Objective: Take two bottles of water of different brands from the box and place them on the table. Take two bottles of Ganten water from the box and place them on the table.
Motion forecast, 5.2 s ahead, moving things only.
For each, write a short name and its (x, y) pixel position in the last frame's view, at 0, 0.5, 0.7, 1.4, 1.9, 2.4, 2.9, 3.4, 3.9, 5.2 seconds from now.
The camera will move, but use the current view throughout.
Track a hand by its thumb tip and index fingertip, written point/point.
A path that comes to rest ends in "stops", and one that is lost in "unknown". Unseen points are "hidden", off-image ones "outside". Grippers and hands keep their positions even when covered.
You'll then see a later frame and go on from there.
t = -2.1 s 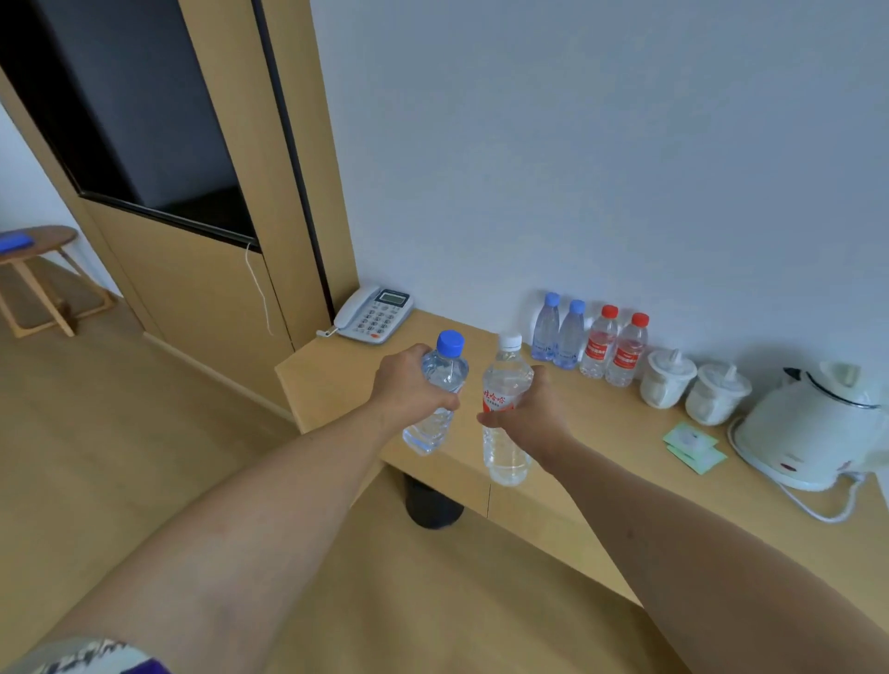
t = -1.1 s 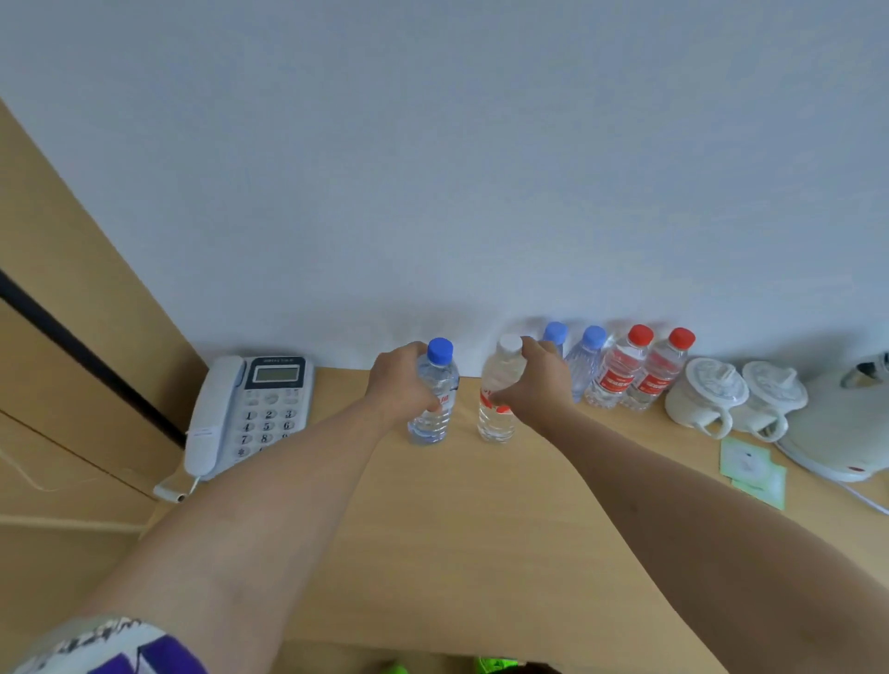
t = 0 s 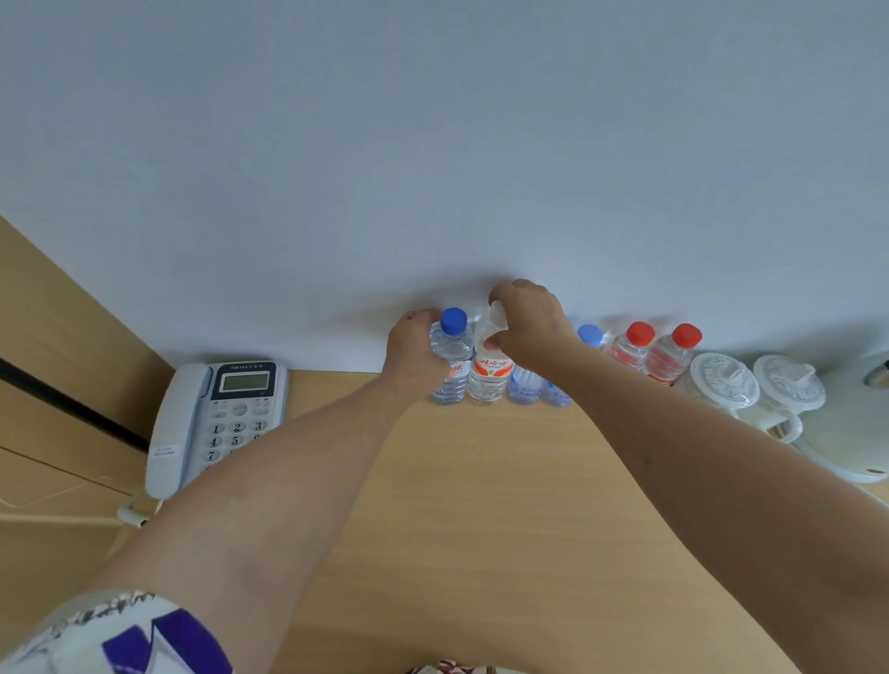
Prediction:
left hand: (443, 363)/(447, 321) (439, 360)/(437, 316) (439, 367)/(432, 314) (523, 405)/(525, 348) outside unknown
right hand: (485, 341)/(493, 300) (485, 344)/(494, 296) (498, 348)/(499, 296) (562, 441)/(599, 379) outside unknown

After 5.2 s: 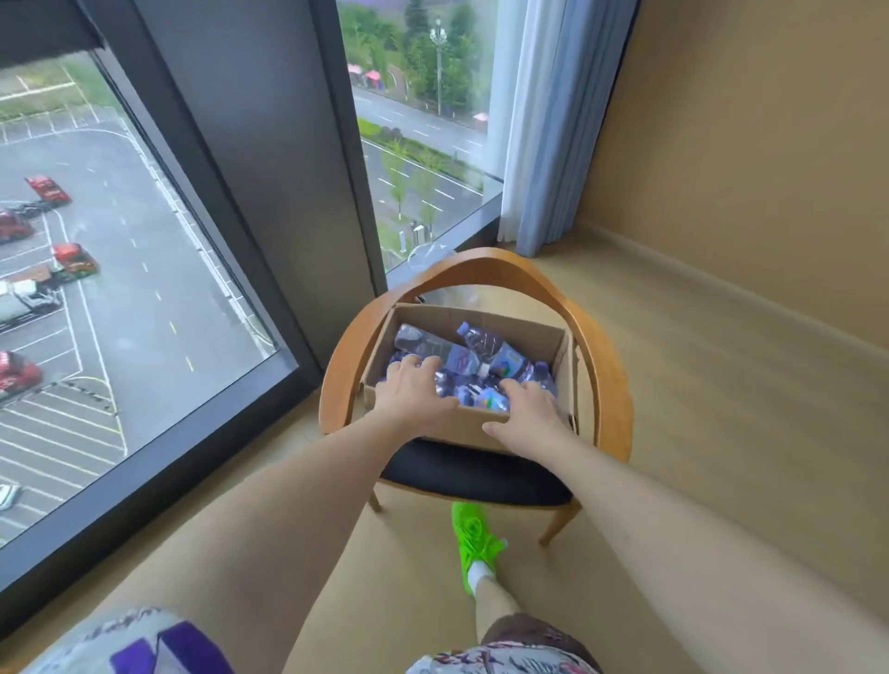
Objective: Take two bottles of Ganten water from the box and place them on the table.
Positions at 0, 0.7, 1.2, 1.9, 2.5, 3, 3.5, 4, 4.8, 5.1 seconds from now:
white-capped water bottle with white label: (436, 349) (436, 349) (441, 358) (453, 331) (397, 246) (164, 392) hidden hidden hidden hidden
Ganten water bottle with lavender cap: (497, 353) (497, 353) (494, 356) (504, 323) (458, 229) (248, 299) outside hidden hidden hidden
left hand: (456, 398)/(436, 359) (448, 348)/(445, 329) (444, 373)/(446, 353) (445, 346)/(454, 323) (420, 253)/(396, 242) (204, 364)/(140, 364) unknown
right hand: (481, 421)/(504, 383) (492, 361)/(503, 337) (500, 378)/(505, 349) (488, 345)/(517, 327) (442, 246)/(463, 221) (242, 332)/(248, 286) outside unknown

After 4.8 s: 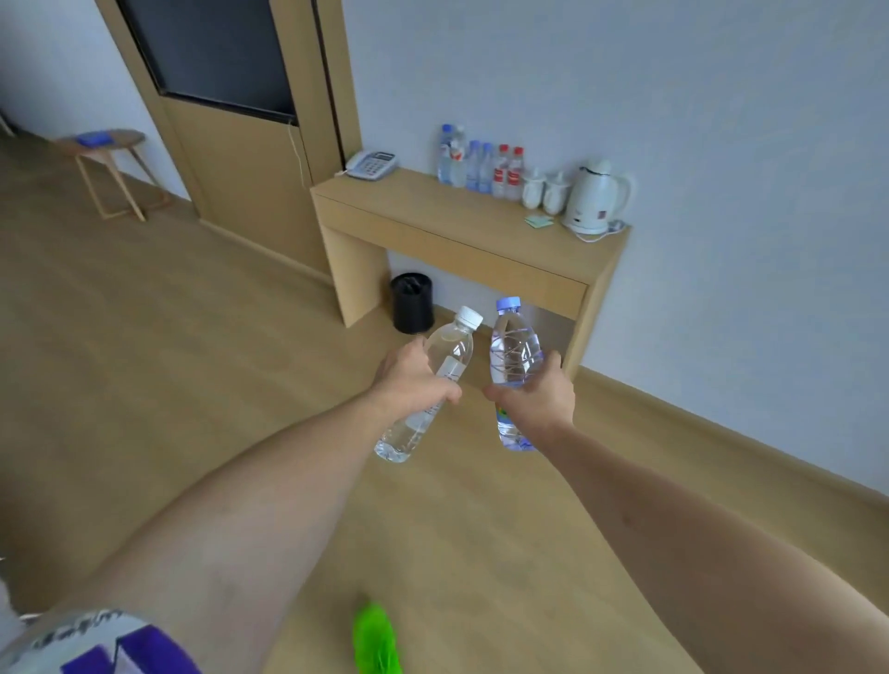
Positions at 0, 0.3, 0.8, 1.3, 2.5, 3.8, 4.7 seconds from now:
white-capped water bottle with white label: (428, 386) (366, 278) (342, 196) (362, 150) (402, 131) (423, 126) (413, 123)
Ganten water bottle with lavender cap: (515, 374) (448, 280) (402, 205) (408, 154) (429, 159) (440, 164) (429, 158)
left hand: (462, 394)/(437, 364) (398, 295)/(380, 275) (371, 217)/(355, 203) (383, 168)/(370, 158) (412, 158)/(415, 147) (431, 151)/(438, 138) (427, 149)/(430, 135)
right hand: (486, 388)/(525, 367) (430, 292)/(457, 276) (386, 214)/(409, 202) (395, 162)/(412, 152) (418, 162)/(435, 158) (428, 166)/(449, 162) (417, 162)/(436, 153)

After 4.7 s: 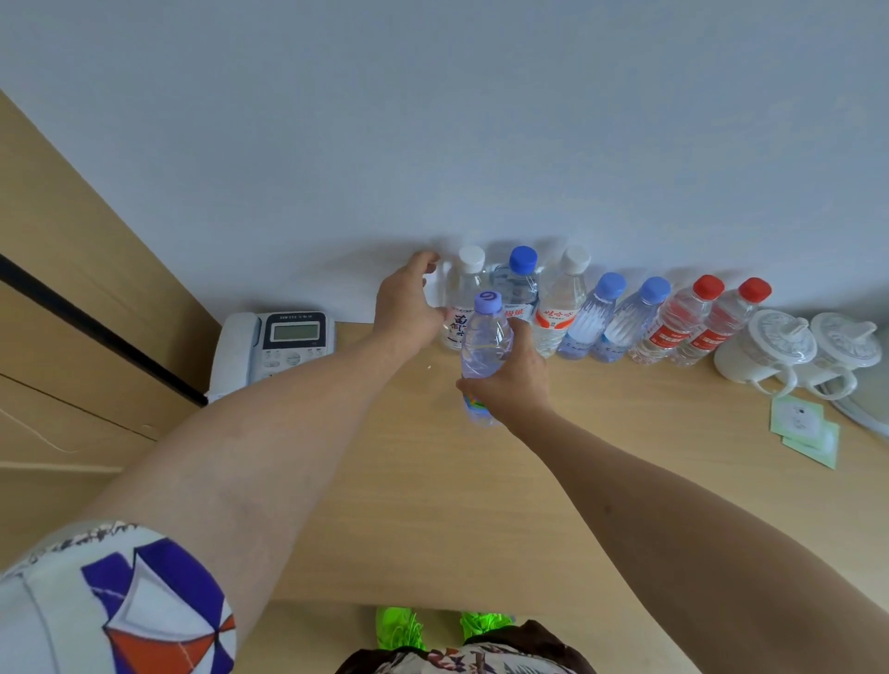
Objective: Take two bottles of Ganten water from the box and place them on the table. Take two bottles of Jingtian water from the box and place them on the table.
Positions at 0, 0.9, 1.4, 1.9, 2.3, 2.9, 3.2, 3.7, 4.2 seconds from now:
Ganten water bottle with lavender cap: (485, 354) (395, 356) (397, 322) (408, 315) (407, 316) (402, 320) (409, 310) (409, 310) hidden
left hand: (452, 316)/(435, 263) (331, 309)/(331, 265) (327, 300)/(329, 263) (334, 293)/(335, 261) (337, 293)/(336, 262) (321, 307)/(319, 271) (347, 303)/(344, 266) (629, 364)/(652, 303) outside
right hand: (460, 382)/(496, 333) (368, 332)/(394, 301) (410, 283)/(390, 279) (425, 271)/(407, 267) (420, 271)/(399, 269) (420, 277)/(404, 271) (431, 291)/(422, 253) (686, 421)/(735, 360) outside

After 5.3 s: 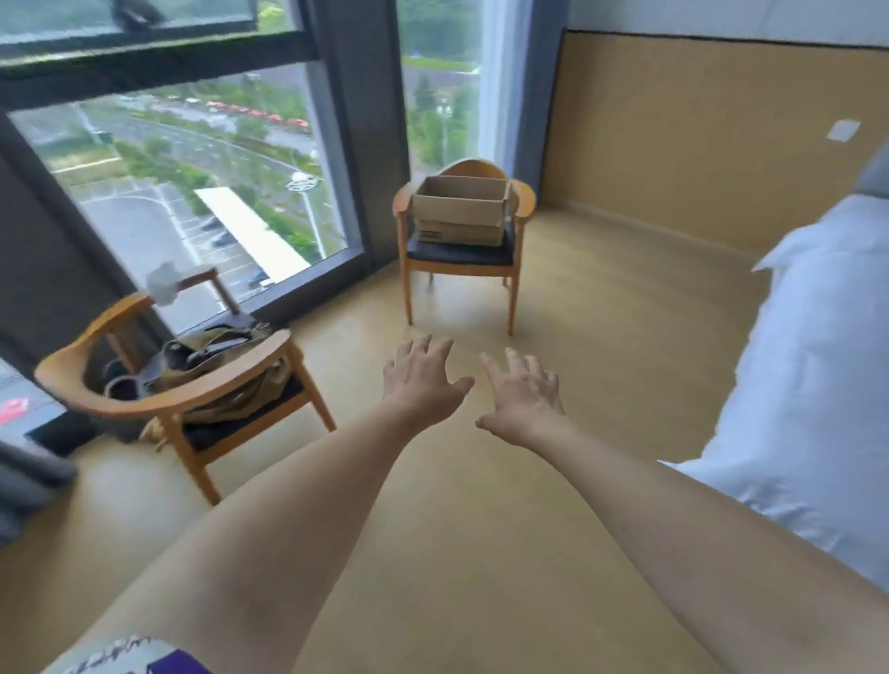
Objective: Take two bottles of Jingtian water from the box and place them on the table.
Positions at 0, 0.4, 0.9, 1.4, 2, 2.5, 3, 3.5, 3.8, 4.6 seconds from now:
lavender-capped water bottle with blue barcode label: hidden hidden hidden hidden hidden (440, 199) (439, 204) (439, 197) (439, 185) (425, 104)
lavender-capped water bottle with colorful label: hidden hidden hidden hidden (462, 218) (462, 218) (461, 220) (463, 217) (467, 204) (450, 119)
left hand: (471, 376)/(447, 336) (486, 289)/(471, 262) (458, 203)/(445, 189) (446, 169)/(440, 158) (439, 175)/(432, 172) (445, 196)/(443, 195) (439, 207)/(443, 209) (440, 203)/(443, 203) (442, 191)/(443, 190) (427, 97)/(423, 101)
right hand: (474, 418)/(485, 353) (488, 309)/(503, 267) (472, 214)/(483, 186) (455, 181)/(468, 163) (450, 180)/(460, 174) (457, 207)/(465, 206) (461, 224)/(467, 218) (462, 219)/(471, 215) (466, 208)/(474, 202) (438, 123)/(452, 115)

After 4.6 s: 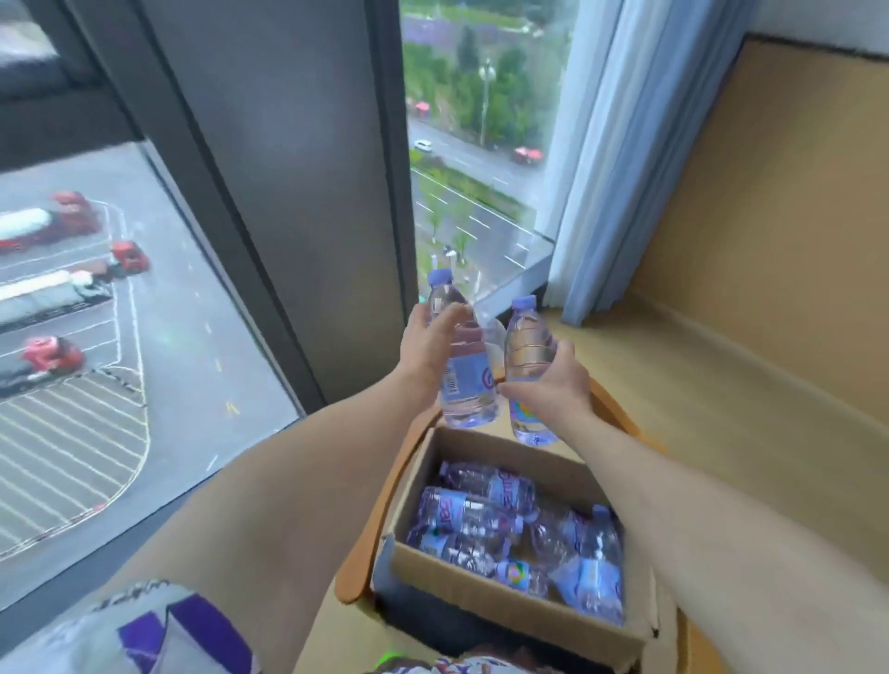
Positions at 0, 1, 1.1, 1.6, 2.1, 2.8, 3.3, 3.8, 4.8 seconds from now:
lavender-capped water bottle with colorful label: (531, 371) outside hidden hidden hidden hidden hidden hidden hidden

